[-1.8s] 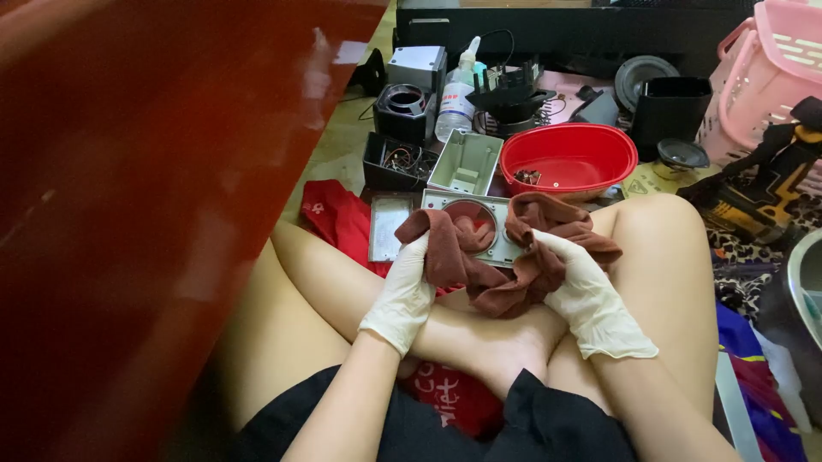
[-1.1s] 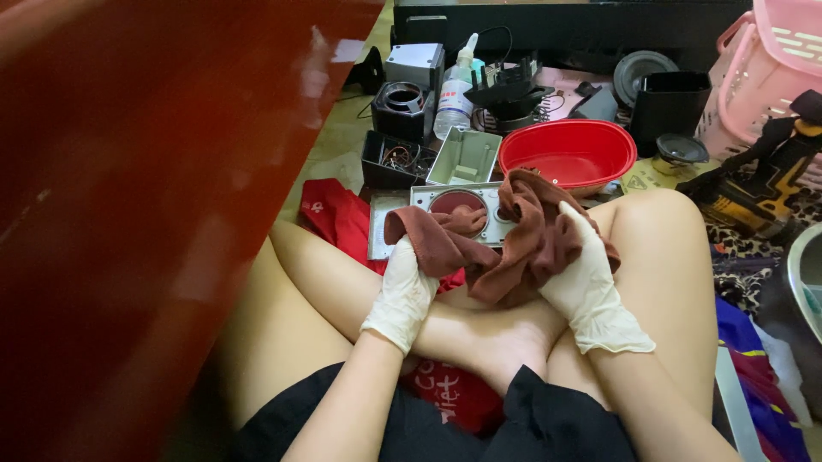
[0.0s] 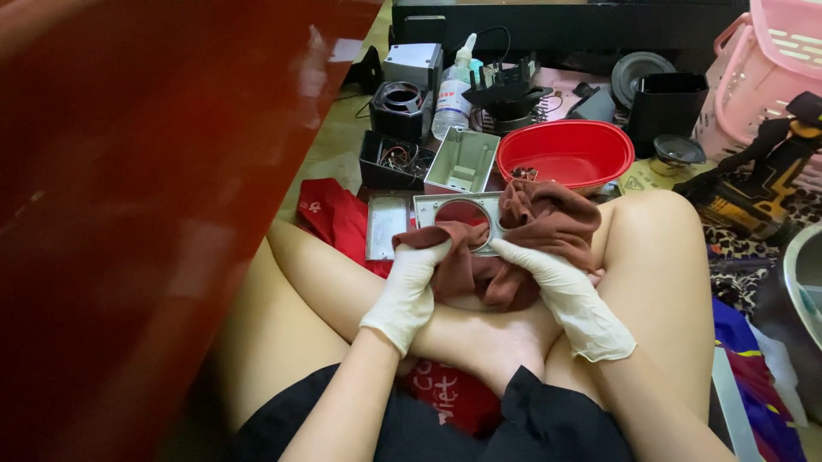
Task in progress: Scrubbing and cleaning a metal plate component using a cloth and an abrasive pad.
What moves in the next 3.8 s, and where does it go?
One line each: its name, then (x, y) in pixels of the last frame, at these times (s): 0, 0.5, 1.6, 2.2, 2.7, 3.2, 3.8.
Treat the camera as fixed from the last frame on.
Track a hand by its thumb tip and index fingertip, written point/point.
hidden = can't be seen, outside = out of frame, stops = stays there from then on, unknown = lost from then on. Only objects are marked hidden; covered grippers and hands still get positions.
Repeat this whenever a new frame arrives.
gray metal plate with round holes: (473, 225) (475, 222) (470, 217) (470, 218) (470, 218) (467, 206) (477, 213)
brown cloth: (511, 241) (511, 239) (501, 248) (501, 251) (499, 252) (501, 245) (504, 253)
left hand: (473, 234)/(449, 219) (464, 249)/(446, 238) (432, 216)/(424, 226) (448, 217)/(431, 223) (454, 217)/(433, 219) (457, 230)/(438, 229) (459, 232)/(448, 221)
right hand: (538, 218)/(528, 201) (507, 242)/(523, 237) (487, 223)/(552, 229) (481, 222)/(526, 221) (529, 222)/(534, 215) (531, 218)/(514, 224) (488, 219)/(511, 216)

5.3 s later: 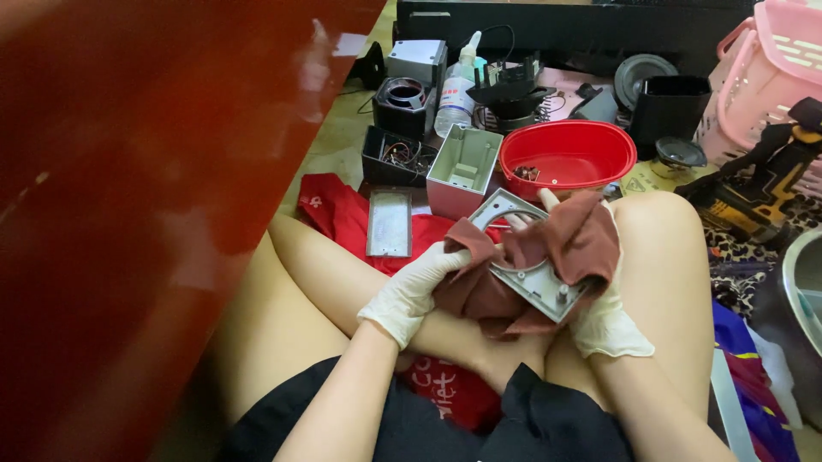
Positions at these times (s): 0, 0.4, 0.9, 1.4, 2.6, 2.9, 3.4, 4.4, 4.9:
gray metal plate with round holes: (524, 253) (504, 237) (515, 225) (531, 270) (450, 197) (462, 206) (463, 207) (462, 212) (498, 215)
brown cloth: (539, 263) (522, 265) (520, 279) (538, 273) (509, 238) (496, 258) (502, 262) (534, 238) (594, 222)
left hand: (483, 254)/(482, 243) (492, 247)/(487, 247) (510, 263)/(505, 247) (496, 267)/(493, 249) (407, 224)/(412, 217) (414, 221)/(423, 219) (426, 220)/(417, 223) (418, 225)/(425, 217) (449, 229)/(459, 219)
right hand: (574, 219)/(572, 207) (564, 222)/(566, 209) (561, 233)/(563, 221) (573, 221)/(577, 210) (604, 226)/(591, 225) (549, 318)/(561, 316) (551, 342)/(577, 355) (699, 161)/(677, 184) (709, 180)/(704, 171)

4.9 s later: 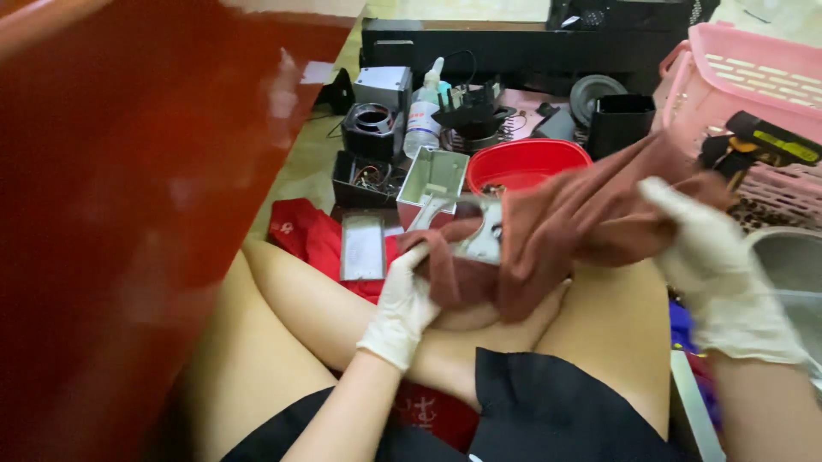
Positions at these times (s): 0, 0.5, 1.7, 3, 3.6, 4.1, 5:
gray metal plate with round holes: (470, 230) (529, 257) (489, 230) (498, 272) (538, 245) (565, 247) (498, 275)
brown cloth: (559, 234) (604, 288) (548, 272) (580, 275) (517, 304) (577, 303) (577, 303)
left hand: (423, 245)/(433, 234) (478, 260)/(485, 253) (446, 239)/(448, 238) (441, 264)/(444, 251) (440, 255)/(434, 256) (342, 252)/(338, 249) (459, 253)/(488, 268)
right hand: (658, 191)/(654, 183) (685, 209)/(715, 238) (577, 217)/(587, 208) (676, 196)/(688, 197) (536, 205)/(534, 186) (591, 207)/(575, 191) (537, 210)/(530, 215)

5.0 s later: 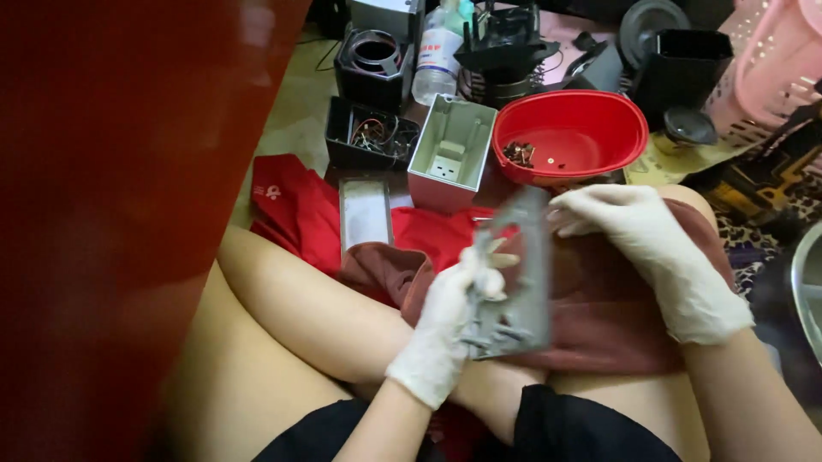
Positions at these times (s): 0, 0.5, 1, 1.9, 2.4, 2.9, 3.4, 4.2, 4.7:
gray metal plate with round holes: (511, 276) (487, 271) (509, 274) (629, 163) (611, 166) (661, 146) (630, 140) (581, 163) (620, 158)
small tan abrasive pad: hidden hidden (568, 184) (730, 126) (715, 116) (733, 97) (710, 110) (666, 140) (681, 145)
left hand: (466, 246)/(500, 266) (451, 243)/(484, 258) (460, 234)/(505, 255) (597, 92)/(608, 134) (593, 92)/(595, 143) (656, 79)/(629, 130) (640, 72)/(619, 111) (579, 102)/(555, 133) (609, 101)/(603, 131)
right hand: (570, 202)/(558, 205) (483, 258)/(492, 245) (564, 193)/(567, 182) (727, 131)/(732, 147) (701, 108)/(683, 135) (715, 87)/(694, 120) (700, 94)/(674, 120) (657, 122)/(639, 142) (669, 127)/(642, 144)

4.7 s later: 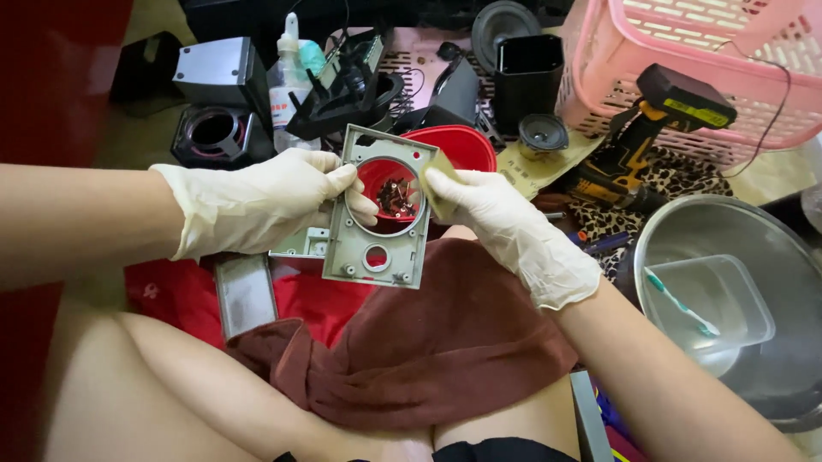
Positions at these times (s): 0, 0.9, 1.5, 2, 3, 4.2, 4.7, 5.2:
gray metal plate with round holes: (383, 209) (394, 223) (389, 227) (390, 228) (387, 233) (376, 259) (332, 309) (321, 311)
small tan abrasive pad: (439, 184) (432, 201) (433, 212) (427, 197) (424, 208) (402, 232) (351, 276) (340, 276)
left hand: (354, 160)/(362, 186) (360, 199)/(361, 217) (352, 200)/(349, 216) (361, 203)/(353, 206) (359, 204)/(349, 226) (333, 281)/(330, 289) (316, 314)/(329, 297) (311, 318)/(323, 305)
right hand: (418, 172)/(418, 180) (418, 203)/(422, 189) (415, 215)/(420, 193) (411, 202)/(418, 191) (404, 213)/(412, 205) (383, 237)/(399, 238) (334, 294)/(354, 273) (331, 288)/(345, 275)

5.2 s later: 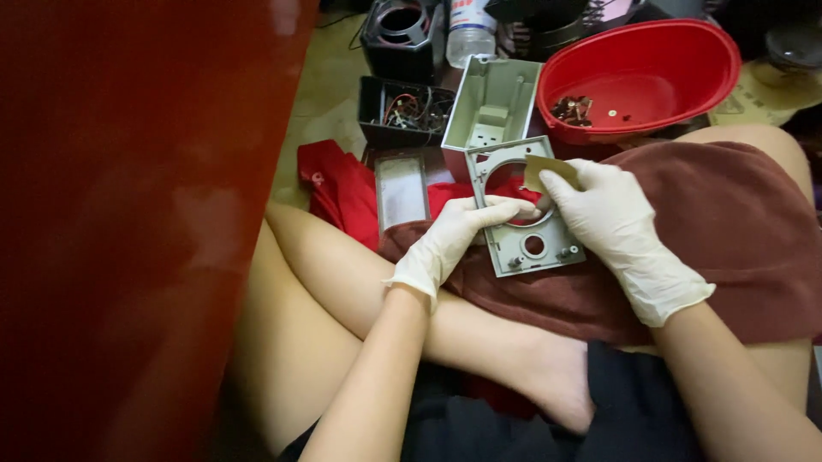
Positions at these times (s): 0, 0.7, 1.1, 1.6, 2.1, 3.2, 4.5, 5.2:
gray metal plate with round holes: (525, 207) (529, 210) (531, 209) (532, 209) (531, 207) (528, 214) (538, 227) (532, 215)
small tan abrasive pad: (550, 175) (549, 179) (546, 176) (552, 174) (555, 173) (571, 152) (597, 142) (597, 135)
left hand: (524, 204)/(530, 200) (524, 210)/(528, 202) (526, 208)/(531, 200) (530, 210)/(532, 203) (527, 209)/(529, 204) (505, 181)/(532, 197) (521, 194)/(544, 202) (513, 181)/(540, 190)
right hand: (542, 183)/(550, 178) (543, 184)/(557, 179) (541, 181)/(559, 176) (540, 177)/(558, 177) (544, 176)/(558, 180) (561, 156)/(568, 165) (593, 140)/(596, 138) (600, 135)/(597, 136)

